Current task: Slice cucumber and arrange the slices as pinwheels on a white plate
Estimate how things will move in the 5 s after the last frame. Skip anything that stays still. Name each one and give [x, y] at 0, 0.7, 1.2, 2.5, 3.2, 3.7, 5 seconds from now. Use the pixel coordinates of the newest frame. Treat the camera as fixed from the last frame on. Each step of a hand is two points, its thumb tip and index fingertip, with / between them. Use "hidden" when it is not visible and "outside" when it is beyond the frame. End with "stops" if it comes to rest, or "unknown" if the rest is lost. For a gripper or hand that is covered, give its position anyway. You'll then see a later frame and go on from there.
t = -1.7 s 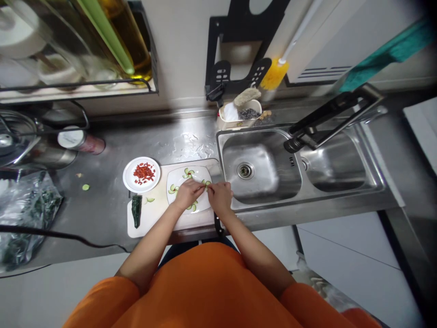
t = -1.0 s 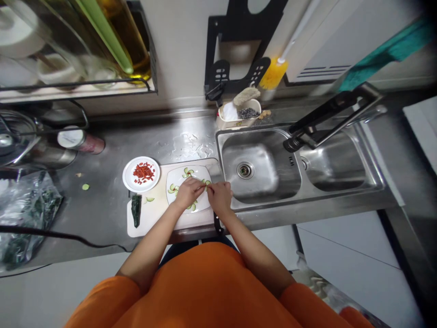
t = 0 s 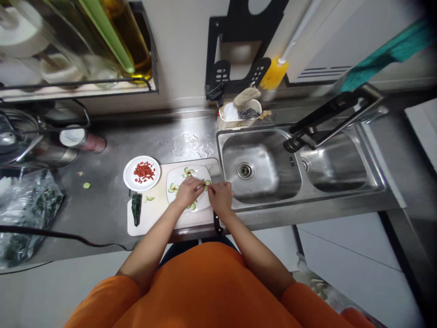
left hand: [204, 187]/[205, 185] [203, 187]/[203, 185] [206, 185]/[205, 185] [205, 186]/[206, 185] [154, 189]/[154, 186] [139, 182]/[139, 179] [188, 204]/[188, 209]
right hand: [210, 187]/[208, 188] [211, 189]/[209, 190] [211, 189]/[210, 189] [211, 188]/[210, 189] [207, 194]/[206, 196] [202, 200]/[201, 201] [195, 203]/[194, 202]

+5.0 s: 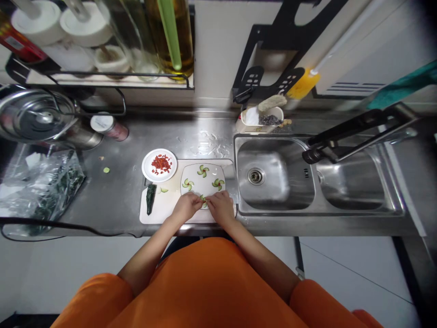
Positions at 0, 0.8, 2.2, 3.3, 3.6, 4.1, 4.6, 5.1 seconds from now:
white square plate with cucumber pinwheels: [203, 186] [203, 186] [203, 186] [203, 186] [202, 185] [201, 186] [201, 188] [227, 197]
left hand: [202, 201]/[200, 206] [201, 200]/[200, 205] [191, 195]/[191, 193] [188, 198]/[185, 193] [186, 197]/[183, 192] [182, 198]/[181, 192] [181, 201]/[180, 195] [176, 208]/[176, 199]
right hand: [208, 201]/[206, 200] [207, 199]/[206, 201] [218, 197]/[215, 196] [229, 194]/[223, 190] [228, 195]/[223, 191] [220, 197]/[224, 192] [215, 202]/[217, 191] [243, 208]/[241, 194]

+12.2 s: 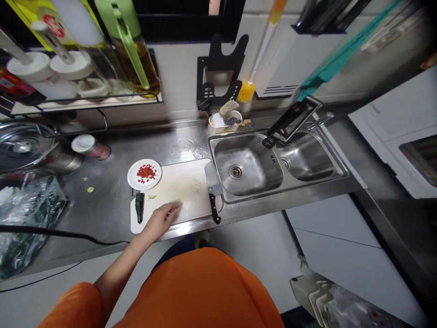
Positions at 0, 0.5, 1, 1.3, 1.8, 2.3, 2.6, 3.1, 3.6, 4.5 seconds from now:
empty white square plate: hidden hidden hidden [193, 144] [183, 146] stops
dark green cucumber piece: [140, 207] [140, 207] [140, 207] [140, 207] [140, 207] [140, 207] [140, 207] [140, 202] [167, 201] [182, 196]
black-handled kitchen knife: [212, 192] [212, 192] [212, 192] [212, 192] [212, 192] [212, 192] [212, 192] [211, 185] [214, 182] [195, 188]
left hand: [176, 210]/[179, 208] [171, 209]/[175, 207] [172, 206]/[177, 203] [173, 201]/[177, 199] [178, 196]/[181, 195] [179, 196]/[182, 195] [174, 196]/[178, 194] [145, 195]/[140, 194] [168, 199]/[167, 195] [187, 195]/[189, 191]

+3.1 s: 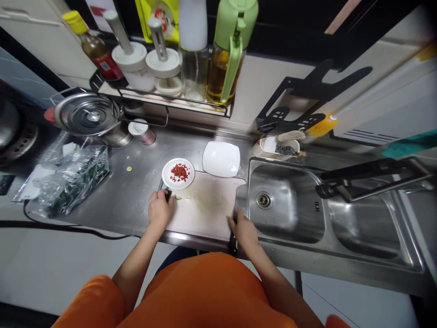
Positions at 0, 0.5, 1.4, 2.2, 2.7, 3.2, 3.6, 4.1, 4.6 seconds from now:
dark green cucumber piece: [165, 200] [188, 210] [204, 211] stops
black-handled kitchen knife: [238, 211] [242, 210] [220, 208] [222, 218] [223, 220] [223, 220] [222, 217] [221, 214] [218, 210]
left hand: [172, 196]/[167, 192] [191, 210]/[192, 204] [210, 212]/[213, 208] stops
right hand: [230, 216]/[236, 214] [241, 229]/[243, 223] [226, 226]/[225, 219] [236, 238]/[227, 227] [238, 240]/[228, 229] [239, 239]/[228, 229] [238, 237]/[229, 232] [235, 232]/[227, 228] [229, 226]/[222, 221]

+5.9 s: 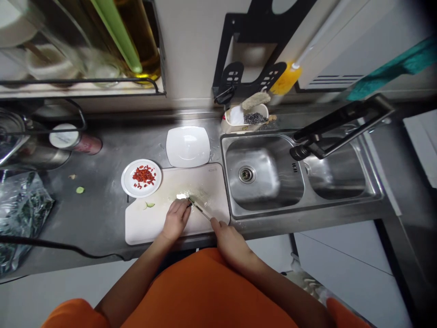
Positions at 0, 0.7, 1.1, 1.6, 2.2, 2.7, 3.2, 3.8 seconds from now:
black-handled kitchen knife: [205, 213] [201, 208] [197, 204] [201, 203] [205, 212] [204, 210] [199, 207] [204, 200]
right hand: [224, 231]/[213, 226] [218, 225]/[209, 222] [212, 219]/[204, 215] [216, 223]/[207, 214] [223, 230]/[212, 225] [222, 229]/[212, 225] [216, 223]/[206, 217] [216, 217]/[207, 209]

